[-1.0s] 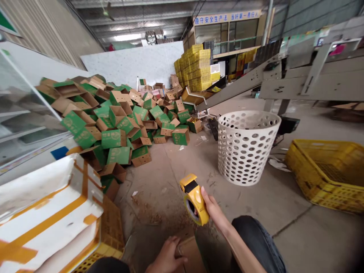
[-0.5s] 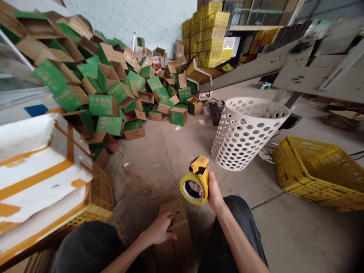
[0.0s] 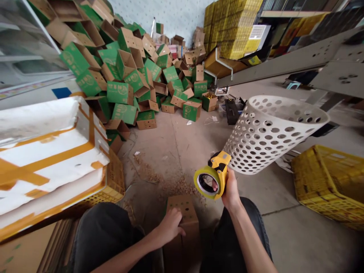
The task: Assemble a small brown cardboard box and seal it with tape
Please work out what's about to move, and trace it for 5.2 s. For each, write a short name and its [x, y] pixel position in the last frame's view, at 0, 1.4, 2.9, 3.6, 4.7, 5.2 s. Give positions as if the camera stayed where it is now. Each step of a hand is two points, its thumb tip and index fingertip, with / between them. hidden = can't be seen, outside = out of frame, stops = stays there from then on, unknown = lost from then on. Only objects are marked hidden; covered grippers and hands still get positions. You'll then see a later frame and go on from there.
yellow tape dispenser: [212, 177] [207, 178] [204, 179] stops
left hand: [185, 237]/[182, 223] [185, 226]/[182, 216] [184, 237]/[178, 216] [183, 235]/[181, 217] [181, 218]/[179, 211] [181, 218]/[180, 205]
right hand: [225, 165]/[213, 173] [217, 166]/[208, 174] [213, 169]/[205, 177] stops

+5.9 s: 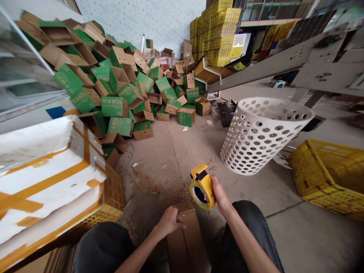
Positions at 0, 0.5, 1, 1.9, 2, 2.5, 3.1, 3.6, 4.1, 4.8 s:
left hand: [185, 231]/[180, 214] [185, 226]/[178, 214] [188, 228]/[182, 212] [191, 241]/[185, 217] [191, 242]/[185, 218] [187, 235]/[181, 216] [186, 237]/[184, 214] [185, 233]/[184, 217] [182, 228]/[184, 216] [184, 228]/[182, 215]

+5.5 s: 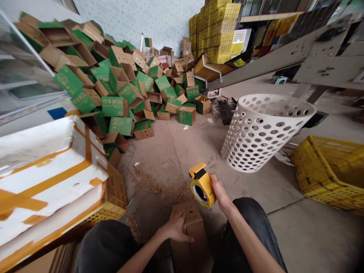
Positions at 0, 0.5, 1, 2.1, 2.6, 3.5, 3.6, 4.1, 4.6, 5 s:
small brown cardboard box: [190, 237] [190, 238] [190, 238] [190, 238] [190, 239] [190, 238] [190, 238] [190, 238] [189, 236] [184, 225]
left hand: [194, 245]/[187, 212] [192, 234]/[188, 215] [186, 221]/[186, 209] [187, 224]/[183, 211] [190, 227]/[183, 212] [192, 236]/[184, 219] [189, 232]/[182, 219] [190, 232]/[184, 213] [184, 224]/[181, 209] [178, 209]/[174, 199]

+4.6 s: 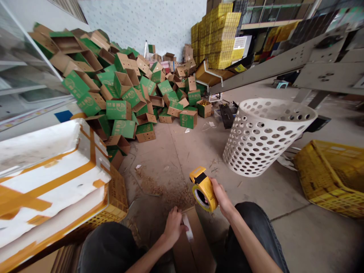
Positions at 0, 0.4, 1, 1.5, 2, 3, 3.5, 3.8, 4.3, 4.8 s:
small brown cardboard box: [190, 241] [185, 230] [184, 226] stops
left hand: [185, 229]/[182, 213] [179, 213]/[175, 203] [177, 206]/[176, 199] [174, 201]/[176, 201] [174, 203]/[175, 202] [177, 203]/[177, 202] [174, 201]/[175, 199] stops

